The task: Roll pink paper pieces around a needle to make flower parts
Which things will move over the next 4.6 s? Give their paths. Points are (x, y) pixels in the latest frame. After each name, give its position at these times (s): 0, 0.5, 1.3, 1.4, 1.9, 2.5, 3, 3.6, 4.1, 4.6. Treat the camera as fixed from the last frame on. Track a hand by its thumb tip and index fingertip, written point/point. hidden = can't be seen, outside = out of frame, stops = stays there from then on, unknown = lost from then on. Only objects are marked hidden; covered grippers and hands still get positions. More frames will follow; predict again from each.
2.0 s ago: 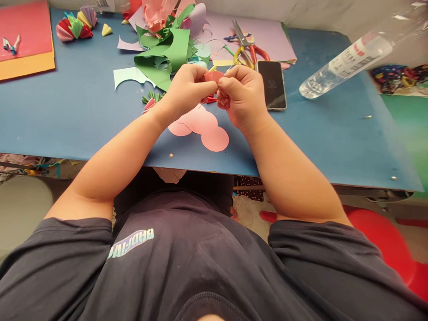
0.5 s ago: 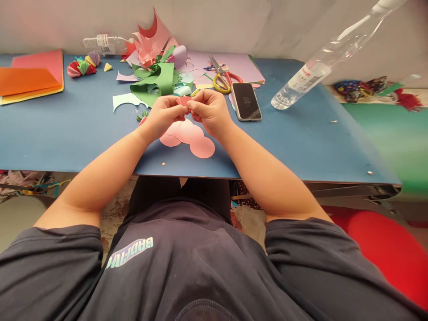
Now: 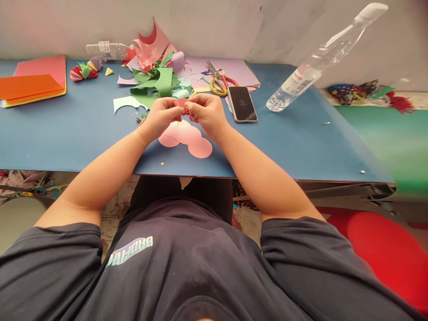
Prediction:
left hand: (185, 113)/(179, 116) (188, 114)/(184, 116) (187, 115)/(179, 116) (187, 115)/(180, 116) (188, 115)/(181, 116) (189, 116)/(188, 117) (190, 112)/(184, 115) (190, 110)/(183, 112) (190, 110)/(181, 111) (188, 110)/(179, 111)

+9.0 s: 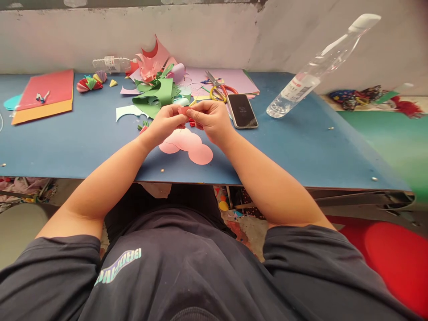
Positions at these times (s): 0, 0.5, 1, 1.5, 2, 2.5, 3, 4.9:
right hand: (186, 111)/(188, 116) (186, 110)/(188, 116) (187, 111)/(193, 116) (187, 110)/(198, 117) (188, 112)/(196, 117) (188, 108)/(189, 110) (186, 111)/(188, 115) (179, 118)/(190, 122)

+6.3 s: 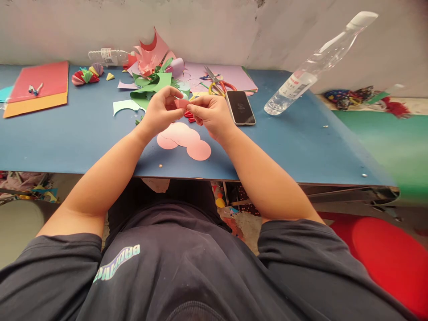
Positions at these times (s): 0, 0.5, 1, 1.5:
right hand: (182, 105)/(187, 109) (183, 106)/(188, 109) (191, 100)/(194, 109) (184, 109)/(190, 108)

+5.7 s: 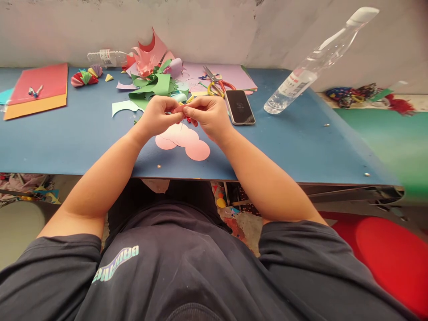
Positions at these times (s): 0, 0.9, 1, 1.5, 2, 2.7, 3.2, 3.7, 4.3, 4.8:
left hand: (185, 118)/(175, 119) (183, 121)/(177, 124) (183, 120)/(176, 123) (181, 119)/(176, 118) (183, 119)/(180, 118) (183, 117)/(182, 116) (186, 119)/(175, 119) (185, 117)/(176, 119) (191, 114)/(181, 107) (192, 110)/(178, 107)

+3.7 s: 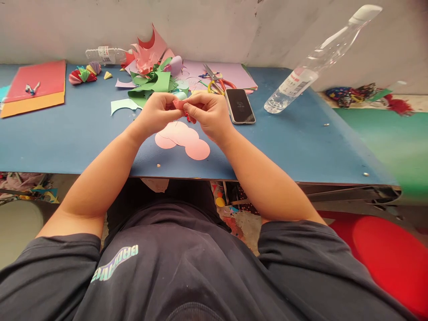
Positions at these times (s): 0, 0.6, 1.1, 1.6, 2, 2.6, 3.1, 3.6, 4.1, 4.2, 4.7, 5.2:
thin metal needle: hidden hidden hidden hidden hidden (192, 95) (185, 111) (178, 124) stops
left hand: (185, 115)/(176, 117) (191, 112)/(180, 105) (192, 108)/(177, 105) (182, 114)/(179, 102) (185, 112)/(177, 103) (191, 109)/(177, 102) (194, 110)/(184, 104) (193, 109)/(181, 104) (189, 108)/(181, 104) (191, 108)/(182, 103) (191, 114)/(179, 98) (190, 115)/(179, 99)
right hand: (182, 107)/(181, 108) (181, 105)/(186, 109) (184, 102)/(186, 108) (181, 104)/(183, 109) (181, 106)/(184, 110) (185, 105)/(188, 110) (186, 103)/(190, 109) (184, 103)/(188, 108) stops

